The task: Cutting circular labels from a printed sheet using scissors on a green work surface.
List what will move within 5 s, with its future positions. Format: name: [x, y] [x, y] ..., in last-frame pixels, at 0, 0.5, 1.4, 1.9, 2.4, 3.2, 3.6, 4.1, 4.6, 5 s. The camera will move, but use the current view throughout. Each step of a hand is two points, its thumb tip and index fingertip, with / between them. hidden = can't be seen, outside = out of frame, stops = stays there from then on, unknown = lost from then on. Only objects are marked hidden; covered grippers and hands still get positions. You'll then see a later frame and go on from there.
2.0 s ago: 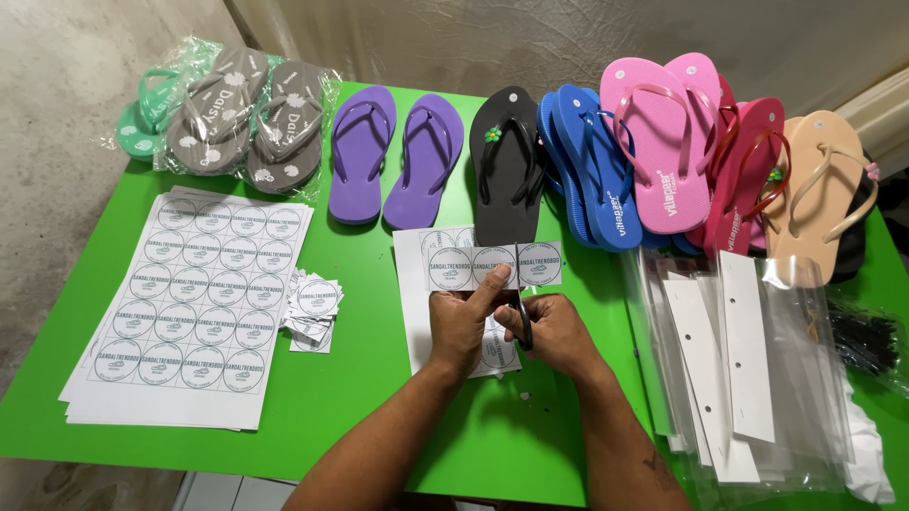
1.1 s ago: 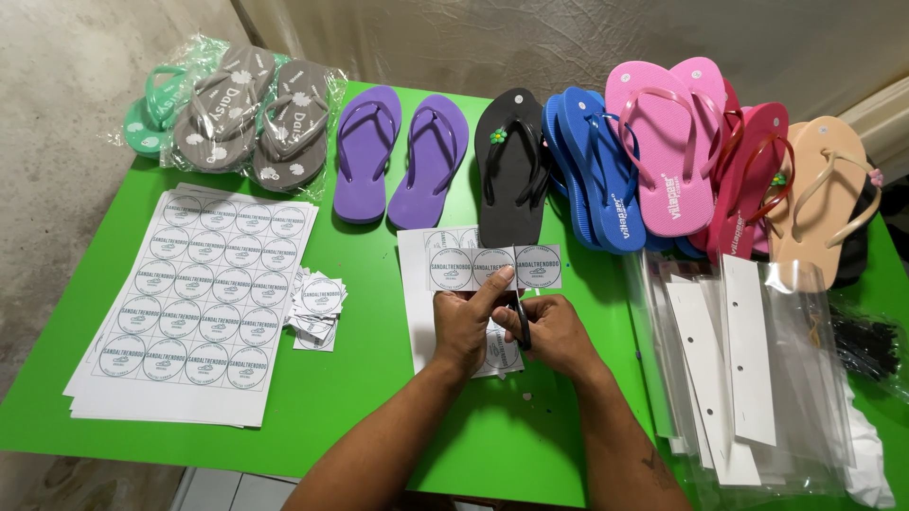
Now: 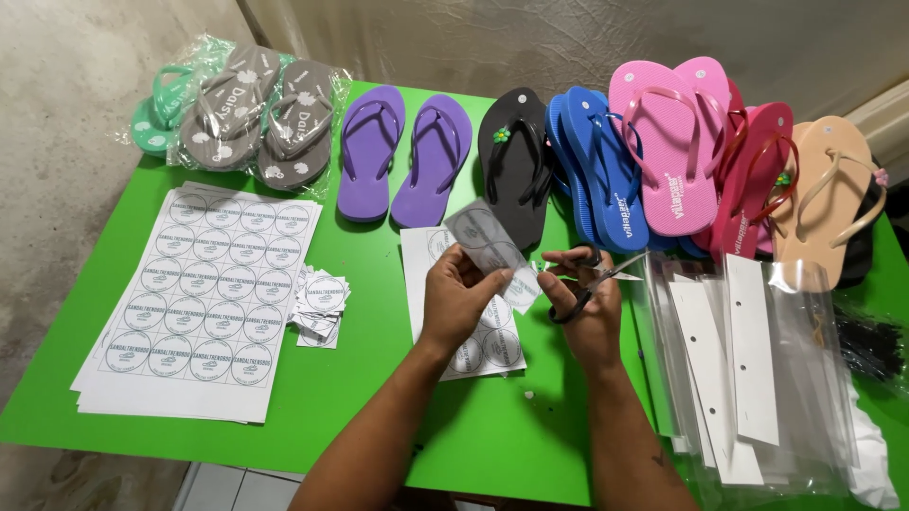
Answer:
black-handled scissors: [592, 281] [589, 272] [572, 268] [586, 257] [576, 266] [583, 274] [582, 283] [587, 276] stops
paper strip of round labels: [483, 238] [543, 236] [531, 241] [536, 240] [536, 240] [519, 251] [519, 297] [522, 252] [514, 257] [492, 247]
single square paper label: [521, 288] [523, 298] [350, 279] [333, 290] stops
left hand: [517, 271]/[498, 254] [521, 290]/[512, 263] [341, 262]/[337, 243] [625, 426]/[619, 330] outside/[845, 493] [508, 247]/[495, 259] [523, 283]/[518, 283] [536, 276]/[524, 268] [533, 270]/[524, 271] [517, 259]/[514, 266]
right hand: [537, 272]/[566, 257] [555, 260]/[587, 257] [544, 262]/[575, 257] [547, 261]/[578, 256] [548, 261]/[580, 255] [540, 270]/[572, 253] [542, 276]/[571, 256] [550, 266]/[577, 255] [549, 268]/[576, 255] [581, 262]/[548, 256]

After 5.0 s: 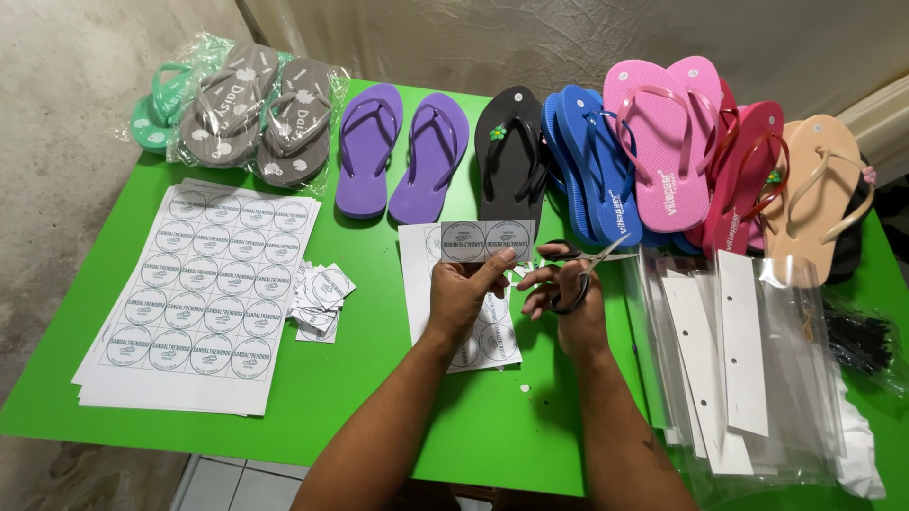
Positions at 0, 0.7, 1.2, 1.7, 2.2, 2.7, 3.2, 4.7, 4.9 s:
black-handled scissors: [582, 268] [577, 271] [559, 275] [526, 297] stops
right hand: [574, 257]/[542, 251] [537, 272]/[539, 270] [532, 273]/[524, 293] [509, 300]/[497, 323] [500, 309]/[499, 327] [502, 305]/[506, 327] [500, 303]/[507, 328] [495, 303]/[504, 336] [495, 304]/[505, 336]

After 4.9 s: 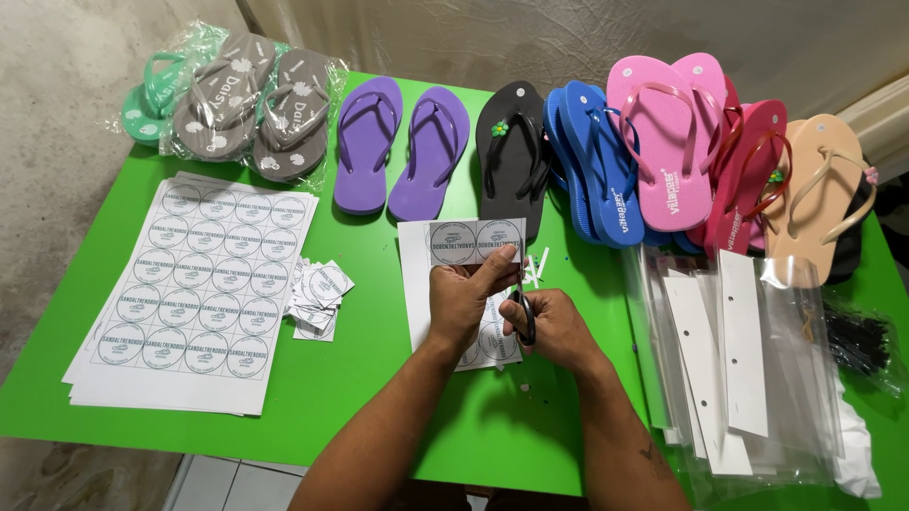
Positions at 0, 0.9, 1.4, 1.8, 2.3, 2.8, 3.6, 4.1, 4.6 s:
paper strip of round labels: [476, 243] [475, 242] [479, 244] [483, 246] [482, 245] [486, 248] [486, 249] [490, 252] [495, 255]
left hand: [519, 246]/[514, 244] [521, 243]/[515, 247] [521, 247]/[517, 252] [520, 249]/[518, 253] [523, 252]/[518, 250] [524, 253]/[520, 252] [524, 256]/[519, 251] [530, 258]/[526, 260] [531, 262]/[528, 261]
right hand: [496, 302]/[505, 335] [495, 304]/[507, 334] [498, 301]/[507, 331] [500, 297]/[509, 327] [501, 299]/[510, 329] [502, 298]/[511, 328] [504, 297]/[512, 326] [506, 296]/[516, 325] [510, 293]/[524, 325]

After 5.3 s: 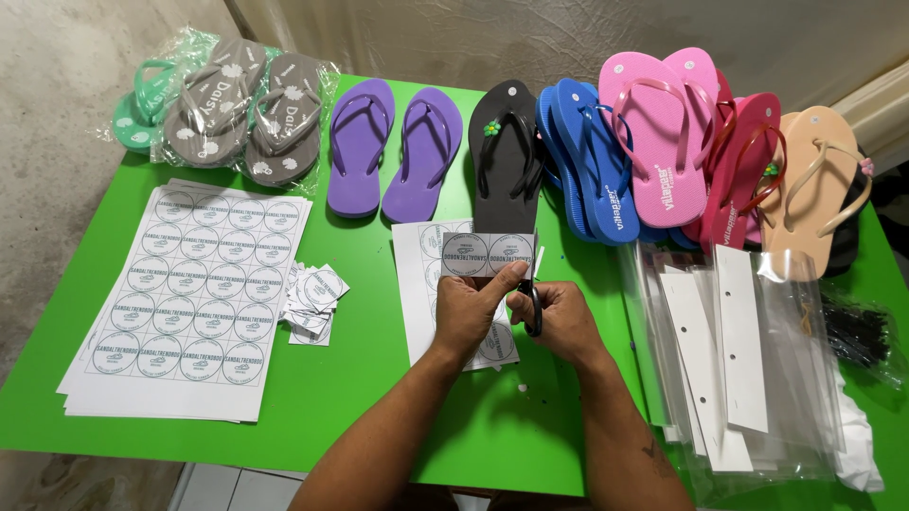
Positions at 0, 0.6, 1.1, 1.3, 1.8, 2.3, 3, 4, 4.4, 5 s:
black-handled scissors: [534, 291] [533, 291] [566, 267] [589, 267] [596, 266] [579, 270] [579, 270] [586, 270] [559, 270] [515, 307]
paper strip of round labels: [487, 255] [486, 255] [484, 254] [491, 259] [473, 249] [518, 292] [515, 249] [517, 256] [482, 229] [481, 225]
left hand: [526, 260]/[525, 266] [529, 260]/[526, 267] [530, 257]/[521, 263] [536, 265]/[522, 259] [510, 246]/[507, 269] [528, 307]/[520, 311] [511, 261]/[503, 264] [507, 260]/[496, 263] [468, 233]/[464, 245] [462, 233]/[461, 242]
right hand: [506, 292]/[520, 322] [505, 293]/[516, 322] [553, 253]/[535, 290] [545, 258]/[554, 253] [549, 258]/[574, 245] [536, 267]/[569, 249] [536, 266]/[566, 248] [544, 261]/[569, 245] [528, 271]/[525, 265] [503, 316]/[499, 339]

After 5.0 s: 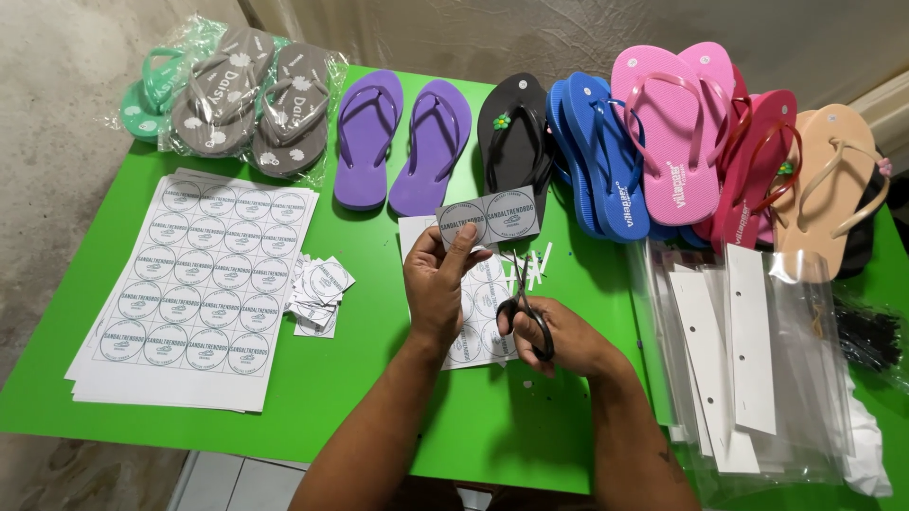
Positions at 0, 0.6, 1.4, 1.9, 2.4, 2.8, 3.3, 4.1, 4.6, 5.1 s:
paper strip of round labels: [489, 219] [522, 244] [525, 246] [526, 246] [523, 243] [520, 242] stops
left hand: [470, 226]/[468, 236] [508, 248]/[503, 259] [509, 252]/[504, 262] [512, 251]/[506, 261] [510, 249]/[504, 259] [508, 247]/[502, 258] stops
right hand: [509, 311]/[504, 334] [505, 311]/[511, 329] [498, 306]/[516, 333] stops

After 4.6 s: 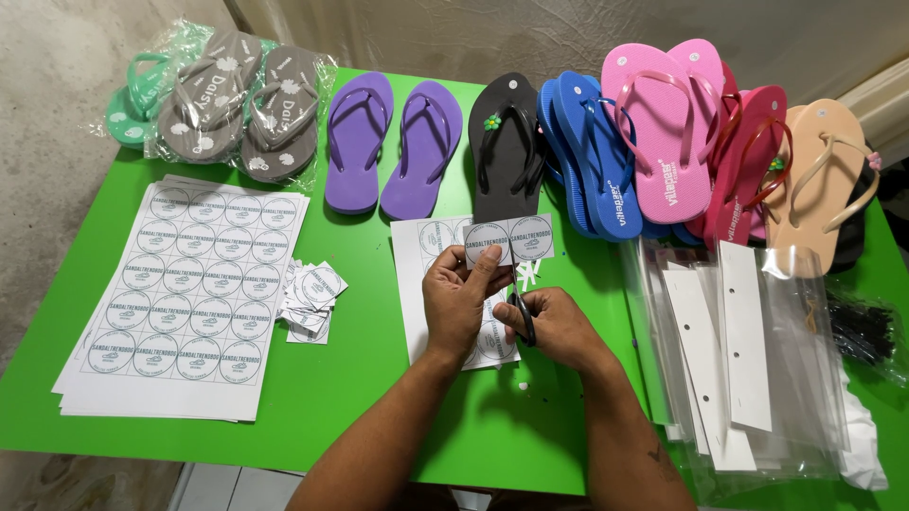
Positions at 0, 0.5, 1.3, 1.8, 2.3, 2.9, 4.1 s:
paper strip of round labels: [508, 241] [507, 241] [519, 259] [519, 258] [516, 260] [512, 260] [505, 261]

